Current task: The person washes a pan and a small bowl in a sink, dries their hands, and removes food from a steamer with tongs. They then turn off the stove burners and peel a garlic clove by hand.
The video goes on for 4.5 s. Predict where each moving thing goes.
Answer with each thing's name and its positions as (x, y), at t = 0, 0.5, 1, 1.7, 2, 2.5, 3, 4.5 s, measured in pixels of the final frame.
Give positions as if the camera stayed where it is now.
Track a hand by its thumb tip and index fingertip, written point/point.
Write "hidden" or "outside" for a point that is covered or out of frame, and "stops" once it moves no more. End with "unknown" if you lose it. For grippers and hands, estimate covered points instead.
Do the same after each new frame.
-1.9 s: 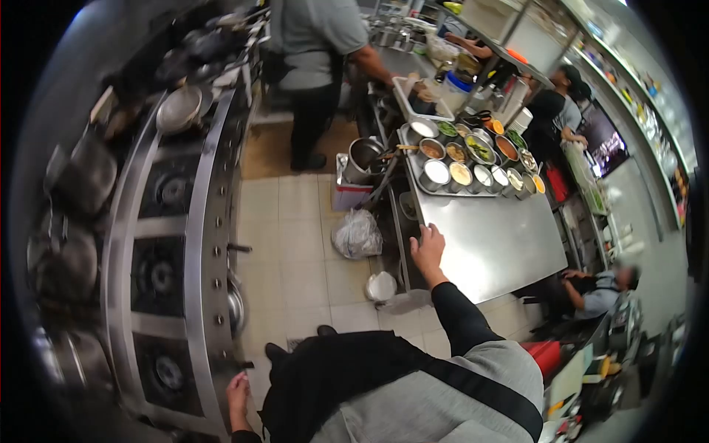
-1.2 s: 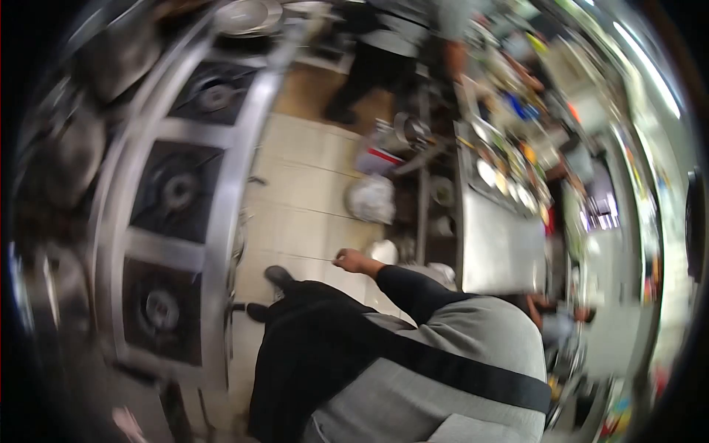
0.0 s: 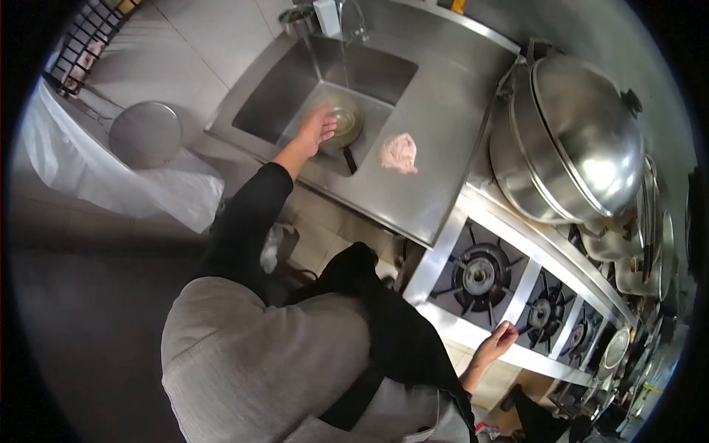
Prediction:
small steel bowl: (342, 120) (342, 120) (342, 120) (342, 120) (342, 120) (342, 120) (350, 115) (279, 79)
blue-green scouring sponge: hidden (299, 18) (299, 18) (297, 18) (299, 12) (368, 78) (373, 110) (349, 115)
chrome tap handle: (361, 35) (344, 31) (340, 14) (340, 14) (340, 14) hidden hidden hidden
left hand: (331, 104)/(331, 108) (354, 35)/(347, 35) (291, 9)/(292, 8) (302, 7)/(298, 5) (297, 15)/(297, 8) (356, 65)/(361, 72) (348, 107)/(352, 108) (267, 77)/(270, 76)
right hand: (508, 323)/(505, 325) (370, 126)/(371, 129) (321, 22)/(320, 23) (319, 26)/(320, 29) (321, 25)/(322, 28) (352, 66)/(358, 71) (366, 97)/(371, 111) (334, 121)/(335, 117)

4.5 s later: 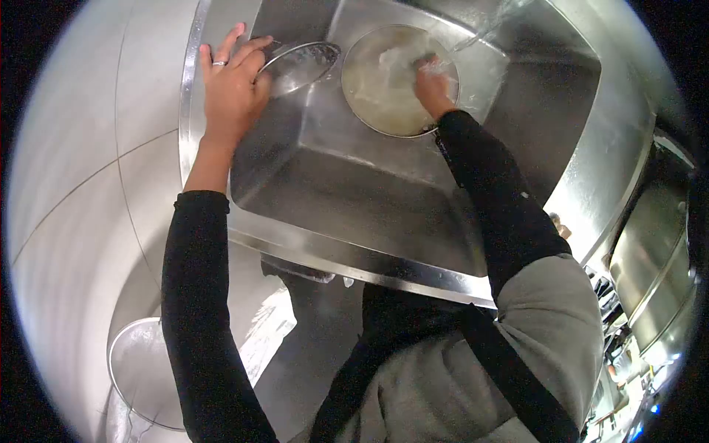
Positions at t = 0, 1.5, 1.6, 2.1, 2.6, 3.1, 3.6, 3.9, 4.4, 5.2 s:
blue-green scouring sponge: (427, 62) (410, 71) (390, 53) (382, 30) (375, 89) (394, 68) (387, 54) (355, 122) (356, 69) (425, 59)
right hand: (404, 79)/(404, 71) (408, 90)/(406, 79) (383, 65)/(388, 55) (360, 40)/(373, 33) (377, 96)/(384, 88) (394, 91)/(395, 80) (389, 74)/(391, 58) (362, 119)/(367, 106) (363, 88)/(366, 68) (421, 71)/(432, 56)

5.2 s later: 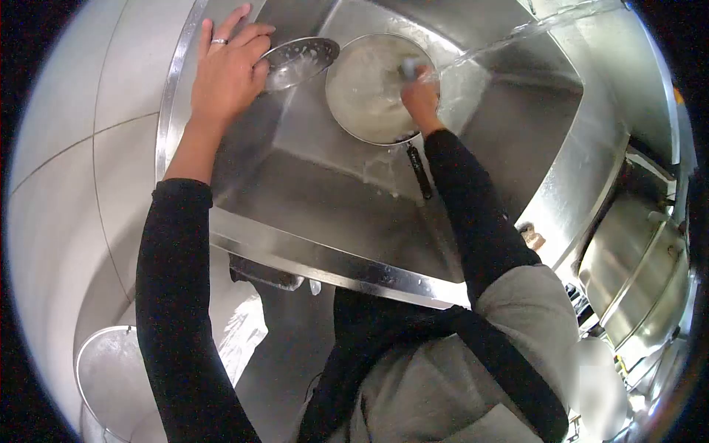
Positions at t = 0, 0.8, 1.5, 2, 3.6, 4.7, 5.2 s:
frying pan with black handle: (382, 90) (382, 90) (382, 90) (382, 90) (382, 90) (375, 91) (397, 57)
small steel bowl: (299, 63) (299, 67) (299, 67) (453, 77) (413, 1) (608, 164) (618, 23)
blue-green scouring sponge: (411, 70) (419, 84) (374, 3) hidden hidden hidden hidden
left hand: (257, 56)/(266, 43) (258, 56)/(266, 44) (259, 62)/(267, 42) (445, 48)/(452, 41) (273, 60)/(269, 61) (426, 176)/(425, 168) (447, 53)/(447, 55)
right hand: (405, 81)/(418, 67) (414, 80)/(423, 74) outside (529, 0)/outside (445, 32)/(445, 18) (624, 180)/(639, 150) unknown

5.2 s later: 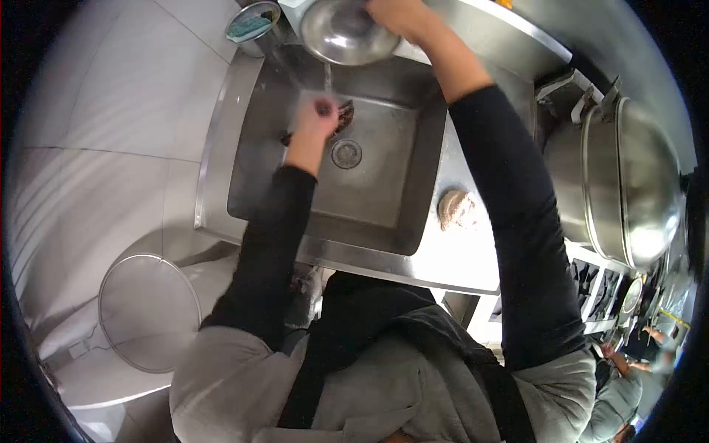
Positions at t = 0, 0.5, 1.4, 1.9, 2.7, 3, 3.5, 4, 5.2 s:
frying pan with black handle: (330, 120) (318, 125) (317, 115) (296, 112) (300, 97) (319, 103) (335, 117) (243, 147) (302, 121)
small steel bowl: (349, 29) (431, 127) (292, 46) (333, 76) (357, 76) (391, 68) (388, 70) (364, 82) (552, 320)
left hand: (324, 101)/(327, 102) (339, 110)/(342, 114) (301, 183)/(292, 186) (310, 198)/(303, 197) (301, 185)/(295, 185) (308, 189)/(301, 187) (304, 202)/(298, 195) (250, 250)/(239, 242) (278, 232)/(250, 213)
right hand: (371, 14)/(372, 12) (457, 113)/(453, 106) (297, 29)/(299, 29) (333, 69)/(339, 63) (383, 77)/(380, 64) (413, 71)/(416, 59) (399, 59)/(394, 50) (365, 70)/(354, 63) (546, 339)/(554, 333)

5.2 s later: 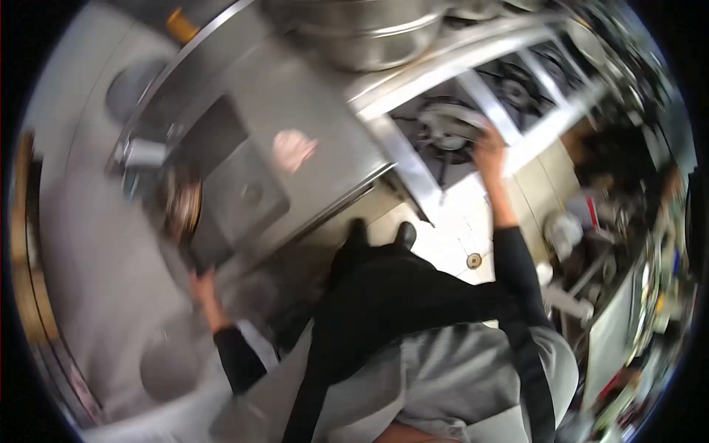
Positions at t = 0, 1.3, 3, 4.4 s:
frying pan with black handle: (182, 205) (603, 181) hidden hidden
small steel bowl: (456, 122) (532, 316) (540, 363) hidden
white cloth: (566, 302) (566, 302) (566, 302) (559, 363)
left hand: (210, 271)/(194, 274) (572, 204)/(569, 199) (576, 292)/(583, 290) (564, 376)/(561, 376)
right hand: (479, 141)/(479, 127) (526, 325)/(523, 324) (533, 373)/(529, 371) (547, 392)/(546, 391)

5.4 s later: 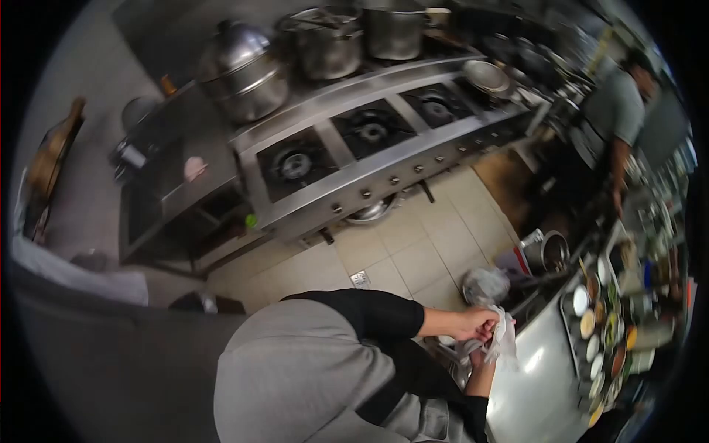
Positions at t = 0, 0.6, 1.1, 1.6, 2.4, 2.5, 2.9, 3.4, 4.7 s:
white cloth: (502, 336) hidden hidden hidden (457, 354) (457, 354) (457, 354) (457, 354) hidden
domed steel steamer lid: (235, 50) (235, 50) (244, 51) (208, 40) hidden hidden hidden hidden (253, 40)
left hand: (497, 319)/(491, 326) (368, 151)/(366, 147) (229, 19)/(224, 18) (201, 14)/(200, 20) unknown
right hand: (488, 328)/(480, 326) (477, 284)/(482, 283) (437, 236)/(441, 241) (426, 226)/(428, 232) unknown

